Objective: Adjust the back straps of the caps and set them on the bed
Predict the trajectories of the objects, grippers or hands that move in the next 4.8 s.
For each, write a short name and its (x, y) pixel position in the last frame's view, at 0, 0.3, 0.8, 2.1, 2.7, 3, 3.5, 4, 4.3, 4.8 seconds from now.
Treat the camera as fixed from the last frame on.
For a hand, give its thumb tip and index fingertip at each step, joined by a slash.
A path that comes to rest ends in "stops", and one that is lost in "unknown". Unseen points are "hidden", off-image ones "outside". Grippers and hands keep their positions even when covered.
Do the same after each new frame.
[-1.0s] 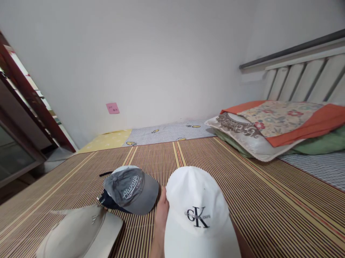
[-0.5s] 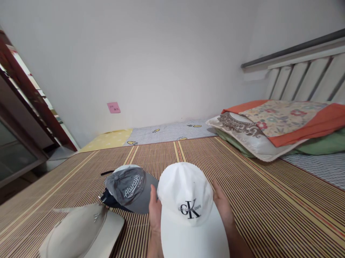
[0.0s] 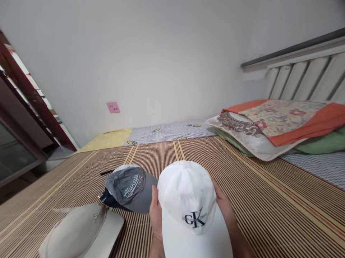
white CK baseball cap: (191, 209) (194, 210) (194, 219) (198, 226) (186, 235) (181, 238) (179, 240) (182, 241) stops
left hand: (154, 184)/(176, 171) (161, 182)/(179, 180) (161, 190)/(169, 188) (165, 193)/(166, 196) (158, 213)/(160, 210) (160, 219)/(164, 221) (160, 218)/(165, 226) (160, 218)/(165, 224) (161, 218)/(165, 223) (164, 218)/(168, 223)
right hand: (208, 176)/(187, 175) (212, 176)/(190, 176) (229, 196)/(207, 195) (219, 186)/(210, 186) (211, 220)/(208, 214) (201, 218)/(187, 204) (195, 224)/(187, 220) (190, 220)/(187, 220) (190, 214)/(187, 214) (188, 215)/(187, 219)

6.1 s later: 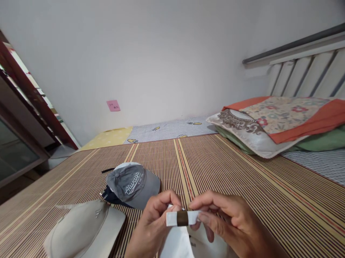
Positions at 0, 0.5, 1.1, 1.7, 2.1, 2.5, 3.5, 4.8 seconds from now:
white CK baseball cap: (186, 240) (191, 239) (188, 235) (192, 234) (195, 234) (197, 232) (196, 233) (197, 236)
left hand: (178, 206)/(176, 216) (152, 212)/(174, 206) (153, 198)/(151, 202) (161, 194)/(157, 199) (164, 195)/(160, 200) (167, 195)/(166, 200) (169, 198)/(162, 195) (167, 212)/(169, 200)
right hand: (194, 213)/(188, 217) (198, 213)/(186, 206) (207, 222)/(199, 227) (209, 202)/(203, 204) (210, 195)/(205, 193) (212, 192)/(208, 192) (209, 191)/(206, 192) (222, 213)/(211, 212)

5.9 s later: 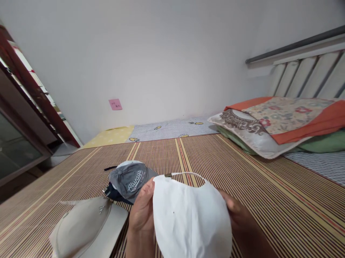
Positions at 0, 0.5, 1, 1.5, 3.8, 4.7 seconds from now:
white CK baseball cap: (192, 219) (202, 211) (205, 209) (203, 208) (184, 202) (164, 193)
left hand: (157, 182)/(159, 179) (163, 185)/(170, 177) (173, 181)/(186, 179) (174, 179)/(185, 176) (157, 177)/(172, 169) (133, 178)/(151, 164)
right hand: (227, 199)/(204, 195) (227, 175)/(207, 176) (231, 175)/(209, 171) (212, 171)/(195, 172) (198, 179)/(190, 181) (195, 213)/(180, 198)

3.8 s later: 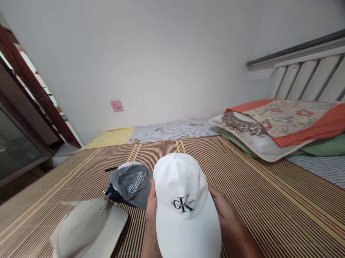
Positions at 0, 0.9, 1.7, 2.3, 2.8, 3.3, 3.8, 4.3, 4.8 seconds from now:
white CK baseball cap: (185, 205) (164, 196) (188, 165) (188, 163) (200, 150) (191, 147) (189, 151) stops
left hand: (157, 179)/(173, 171) (134, 179)/(152, 166) (176, 183)/(174, 175) (171, 184)/(171, 181) (171, 186)/(170, 184) (168, 187)/(168, 184) stops
right hand: (199, 181)/(191, 184) (196, 216)/(181, 200) (204, 186)/(202, 184) (199, 185)/(198, 182) (202, 168)/(208, 170) (196, 157)/(195, 157) (196, 160)/(195, 160) unknown

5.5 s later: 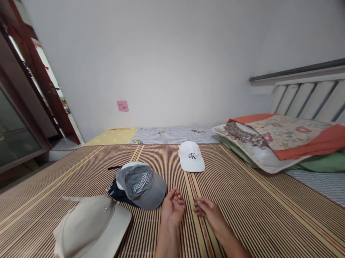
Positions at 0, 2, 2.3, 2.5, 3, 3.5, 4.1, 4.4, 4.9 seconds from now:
beige baseball cap: (92, 226) hidden hidden hidden (202, 175) (214, 190) (198, 202) (200, 207) (197, 207)
right hand: (196, 201)/(195, 200) (177, 209)/(177, 214) (175, 209)/(177, 214) (173, 205)/(177, 212) (222, 181)/(204, 181) (233, 183)/(220, 175) (226, 197)/(212, 189) (226, 200)/(219, 188) (213, 196)/(209, 199)

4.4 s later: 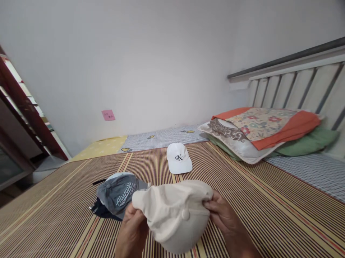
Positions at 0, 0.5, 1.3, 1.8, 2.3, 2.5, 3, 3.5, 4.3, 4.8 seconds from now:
beige baseball cap: (175, 214) (177, 213) (179, 214) (175, 206) (175, 203) (174, 203) (176, 203) (177, 204) (176, 212) (176, 211)
left hand: (150, 205)/(148, 199) (164, 210)/(165, 213) (174, 228)/(179, 226) (165, 207)/(164, 216) (161, 204)/(162, 212) (153, 210)/(162, 201) (157, 211)/(165, 202) (168, 214)/(173, 209) (173, 213)/(173, 212) (174, 215)/(172, 213)
right hand: (203, 202)/(198, 190) (195, 199)/(191, 202) (182, 207)/(179, 209) (196, 187)/(193, 191) (195, 189)/(192, 191) (193, 189)/(189, 191) (183, 217)/(178, 216) (183, 200)/(182, 198) (184, 211)/(177, 202) (178, 219)/(172, 205)

